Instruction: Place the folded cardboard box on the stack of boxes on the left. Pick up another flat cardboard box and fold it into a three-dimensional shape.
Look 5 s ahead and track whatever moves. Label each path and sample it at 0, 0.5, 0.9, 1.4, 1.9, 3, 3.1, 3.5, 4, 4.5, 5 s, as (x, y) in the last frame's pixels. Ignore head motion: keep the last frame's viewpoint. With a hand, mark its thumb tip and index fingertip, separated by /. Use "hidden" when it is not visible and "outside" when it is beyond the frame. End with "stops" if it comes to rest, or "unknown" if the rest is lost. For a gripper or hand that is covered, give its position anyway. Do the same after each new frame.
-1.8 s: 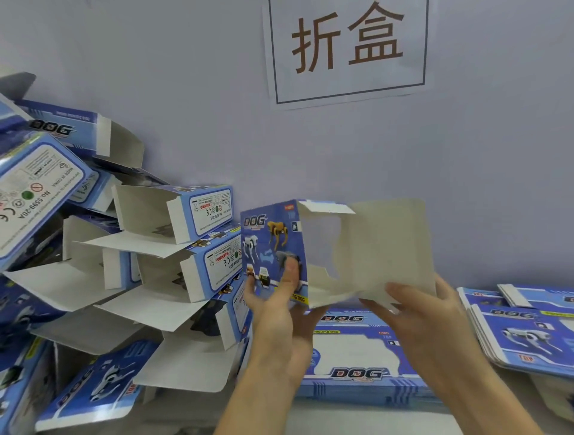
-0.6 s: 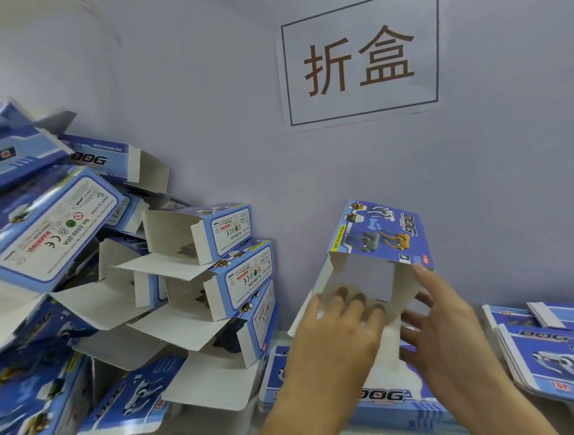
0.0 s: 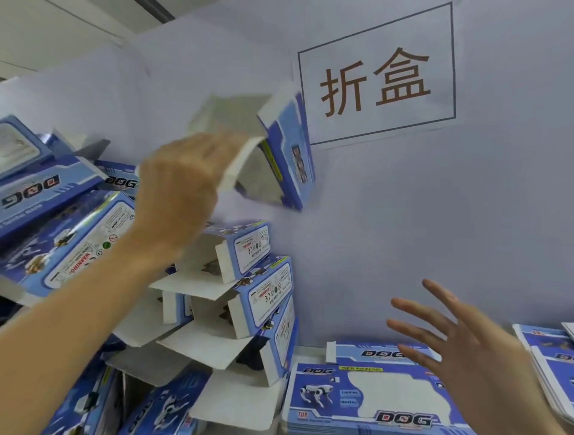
blue toy dog cardboard box: (265, 152) (212, 198) (208, 205) (207, 213) stops
blue toy dog cardboard box: (386, 393) (386, 393) (386, 393) (386, 393) (386, 393) (379, 313) (385, 313) (371, 311) (384, 351) (372, 360) (399, 351)
left hand: (212, 167)/(240, 137) (181, 235)/(221, 227) (229, 253)/(209, 223) (379, 377)/(368, 334) (383, 432)/(364, 382) (314, 307)/(328, 313) (319, 313)/(331, 314) (358, 316)/(290, 265) (370, 321)/(293, 268) (334, 299)/(293, 269) (356, 332)/(353, 281)
right hand: (441, 294)/(414, 276) (391, 310)/(379, 291) (389, 312)/(377, 298) (383, 392)/(385, 358) (391, 418)/(389, 375) (444, 319)/(425, 322) (452, 321)/(432, 319) (422, 325)/(414, 324) (414, 311)/(413, 333) (394, 321)/(379, 345) (438, 285)/(420, 261)

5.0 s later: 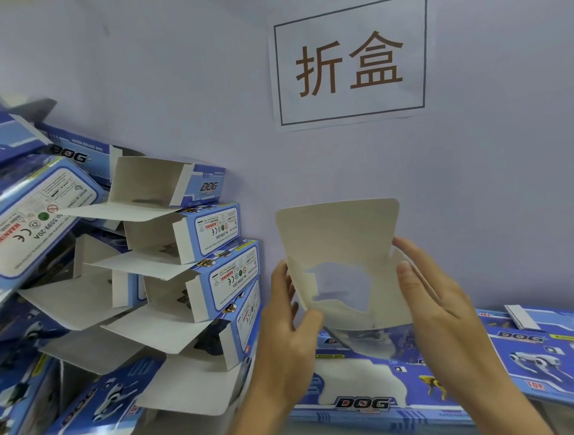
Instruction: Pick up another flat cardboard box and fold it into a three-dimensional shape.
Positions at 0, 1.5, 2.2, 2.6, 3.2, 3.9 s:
blue toy dog cardboard box: (352, 296) (365, 316) (373, 336) (366, 340) (368, 354) (355, 352)
left hand: (317, 308)/(317, 256) (352, 298)/(333, 258) (344, 257)/(300, 207) (351, 276)/(337, 248) (306, 271)/(302, 241) (304, 260)/(307, 248)
right hand: (399, 259)/(383, 235) (385, 288)/(398, 242) (394, 291)/(416, 224) (389, 285)/(386, 247) (402, 275)/(395, 238) (402, 276)/(381, 250)

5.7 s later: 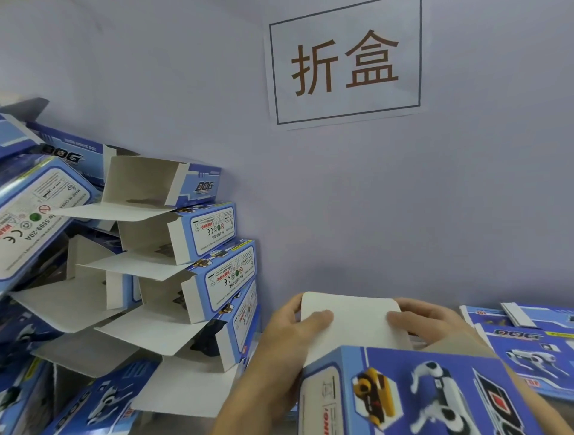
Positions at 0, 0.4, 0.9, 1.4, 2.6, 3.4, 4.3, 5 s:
blue toy dog cardboard box: (399, 386) (401, 386) (389, 365) (415, 317) (346, 342) (337, 337) (339, 342) (343, 343)
left hand: (329, 310)/(330, 308) (334, 311)/(333, 297) (287, 286)/(280, 279) (295, 263)/(298, 258) (299, 259)/(297, 263) (300, 258)/(296, 239) (310, 271)/(313, 261) (352, 284)/(337, 270)
right hand: (381, 315)/(374, 316) (384, 319)/(371, 299) (370, 303)/(345, 333) (469, 246)/(440, 235) (380, 263)/(375, 243) (367, 268)/(359, 241) (371, 277)/(363, 267) (374, 266)/(360, 245)

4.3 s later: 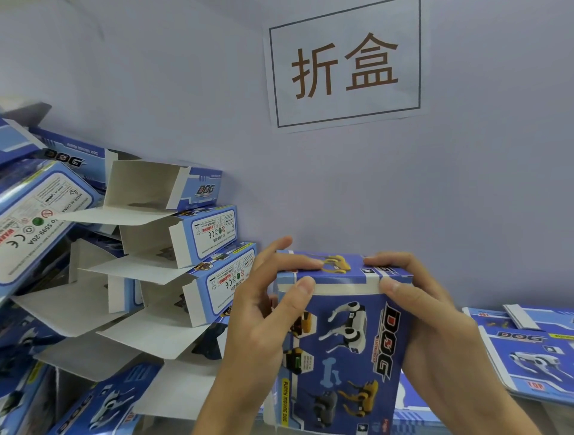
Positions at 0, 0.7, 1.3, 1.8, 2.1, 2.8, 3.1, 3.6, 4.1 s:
blue toy dog cardboard box: (341, 345) (344, 347) (336, 331) (292, 278) (346, 236) (315, 351) (349, 362) (354, 375) (355, 378)
left hand: (311, 275)/(314, 264) (353, 287)/(338, 273) (303, 275)/(294, 253) (207, 268)/(223, 272) (281, 275)/(297, 272) (271, 279)/(261, 257) (332, 288)/(318, 263) (312, 315)/(319, 301) (308, 309)/(307, 274)
right hand: (372, 280)/(364, 270) (375, 269)/(361, 248) (417, 259)/(400, 237) (266, 346)/(288, 352) (359, 265)/(380, 241) (350, 359)/(346, 287) (359, 288)/(351, 271) (379, 312)/(375, 312) (373, 304)/(366, 295)

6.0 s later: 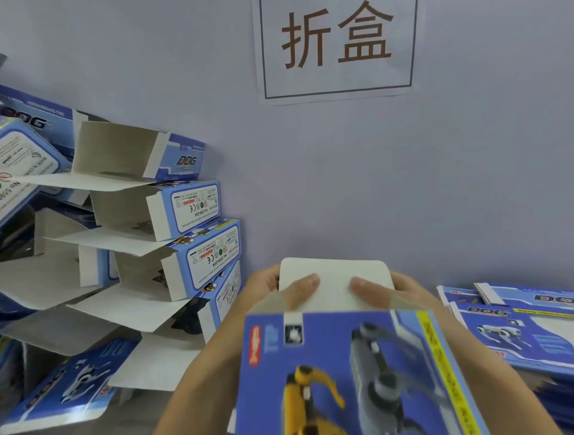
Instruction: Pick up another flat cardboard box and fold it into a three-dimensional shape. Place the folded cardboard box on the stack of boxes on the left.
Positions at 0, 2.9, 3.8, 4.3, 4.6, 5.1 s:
blue toy dog cardboard box: (352, 368) (284, 118) (152, 99) (123, 93) stops
blue toy dog cardboard box: (325, 335) (325, 335) (325, 335) (325, 335) (325, 335) (346, 305)
left hand: (316, 276)/(322, 280) (279, 161)/(281, 164) (163, 103)/(145, 86) unknown
right hand: (347, 290)/(339, 293) (360, 289)/(385, 256) (324, 337)/(326, 315) unknown

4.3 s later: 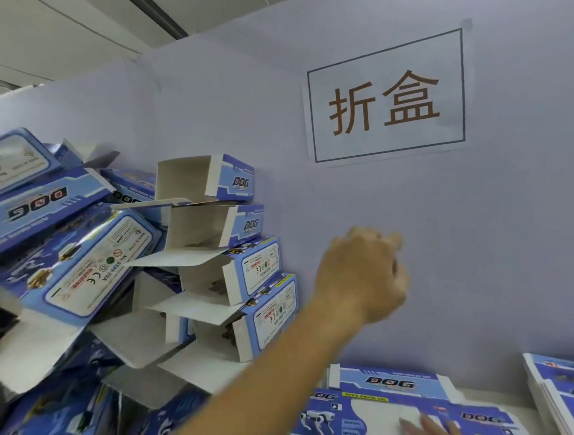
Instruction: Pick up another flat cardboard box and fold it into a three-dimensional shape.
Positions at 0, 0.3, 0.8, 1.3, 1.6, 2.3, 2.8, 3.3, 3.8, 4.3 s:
blue toy dog cardboard box: (386, 413) (386, 413) (413, 381) (410, 343) (403, 345) (399, 353) (456, 368) (431, 401) (398, 416) (413, 410)

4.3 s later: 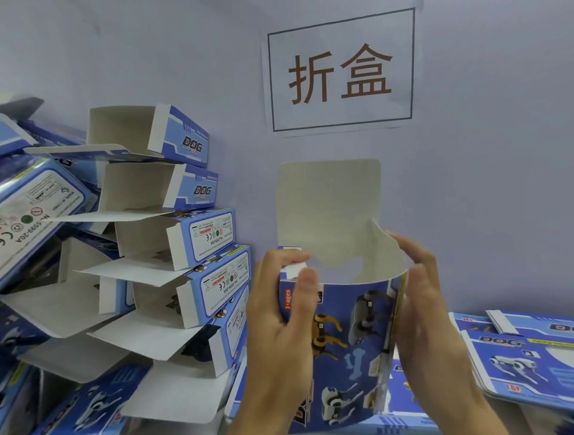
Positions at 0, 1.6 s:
left hand: (313, 270)/(319, 257) (306, 261)/(307, 260)
right hand: (402, 252)/(382, 239) (345, 186)/(350, 165)

